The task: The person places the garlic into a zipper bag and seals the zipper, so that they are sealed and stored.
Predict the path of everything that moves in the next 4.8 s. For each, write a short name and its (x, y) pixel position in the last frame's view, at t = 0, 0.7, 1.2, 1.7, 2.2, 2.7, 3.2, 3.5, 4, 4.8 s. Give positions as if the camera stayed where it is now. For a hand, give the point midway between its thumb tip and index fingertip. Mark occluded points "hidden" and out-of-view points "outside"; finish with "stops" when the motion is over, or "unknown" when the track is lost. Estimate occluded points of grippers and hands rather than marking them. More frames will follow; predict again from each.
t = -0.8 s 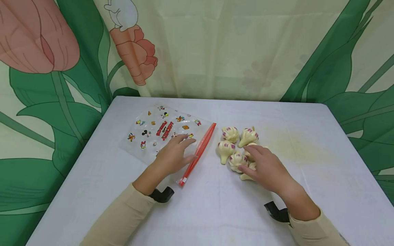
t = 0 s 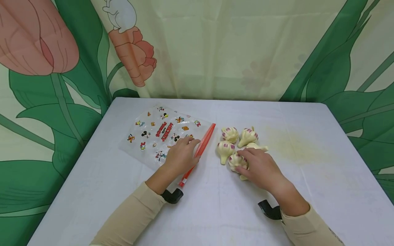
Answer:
clear cartoon-print zipper bag with red zipper: (167, 139) (166, 138) (166, 137) (166, 136) (166, 136) (166, 136) (168, 135) (171, 134) (174, 135) (176, 136)
white garlic bulb with purple marks: (237, 162) (237, 162) (237, 162) (236, 162) (235, 161) (238, 157) (225, 147) (208, 144) (207, 144) (206, 142)
left hand: (201, 150) (197, 146) (194, 140) (193, 140) (192, 140) (192, 139) (192, 137) (193, 137) (193, 135) (194, 133)
right hand: (240, 162) (239, 162) (240, 162) (239, 162) (237, 162) (241, 158) (228, 149) (213, 146) (211, 144) (209, 142)

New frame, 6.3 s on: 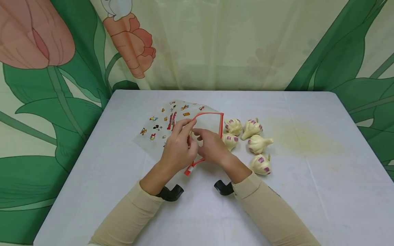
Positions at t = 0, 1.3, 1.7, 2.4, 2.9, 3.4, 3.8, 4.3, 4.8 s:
white garlic bulb with purple marks: (230, 141) (228, 143) (227, 147) (225, 148) (226, 148) (224, 143) (216, 138) (206, 138) (202, 137)
right hand: (194, 137) (231, 141) (233, 143) (231, 146) (234, 148) (231, 142) (222, 140) (210, 141) (208, 142)

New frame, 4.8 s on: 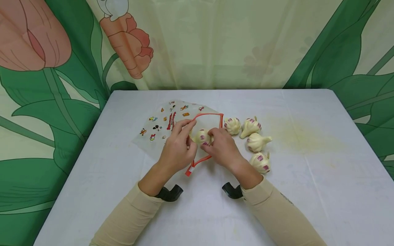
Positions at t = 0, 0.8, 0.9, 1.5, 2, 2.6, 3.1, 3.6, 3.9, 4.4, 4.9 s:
white garlic bulb with purple marks: (201, 137) (198, 137) (198, 137) (196, 134) stops
right hand: (207, 141) (206, 141) (205, 142) (198, 142) (197, 139) (205, 139) (217, 140) (240, 149) (252, 153) (261, 157) (262, 163)

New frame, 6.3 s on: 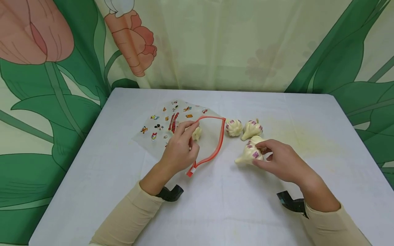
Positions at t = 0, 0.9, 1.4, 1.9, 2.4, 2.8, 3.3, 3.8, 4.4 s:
white garlic bulb with purple marks: (252, 154) (218, 141) (204, 141) (201, 139) (200, 138) (200, 135) (198, 135) stops
right hand: (257, 155) (224, 145) (208, 145) (205, 143) (205, 140) (204, 137) (201, 139) (197, 138) (209, 145)

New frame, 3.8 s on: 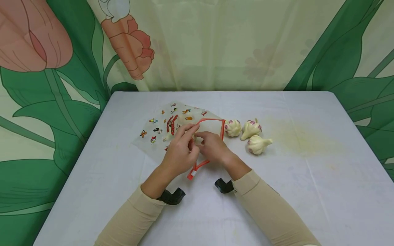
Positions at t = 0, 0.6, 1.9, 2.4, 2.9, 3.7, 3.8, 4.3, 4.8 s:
white garlic bulb with purple marks: (257, 145) (257, 145) (256, 145) (257, 145) (249, 144) (217, 142) (214, 142) (203, 140) (199, 142)
right hand: (196, 139) (207, 146) (270, 141) (273, 143) (268, 145) (234, 146) (232, 146) (219, 144) (213, 145)

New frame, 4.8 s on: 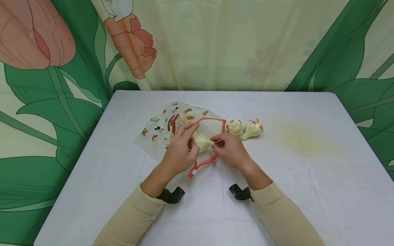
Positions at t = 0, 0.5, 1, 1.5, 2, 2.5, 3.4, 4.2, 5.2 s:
right hand: (214, 144) (212, 143) (207, 142) (206, 140) (202, 141) (200, 144) (216, 146) (261, 124) (260, 126)

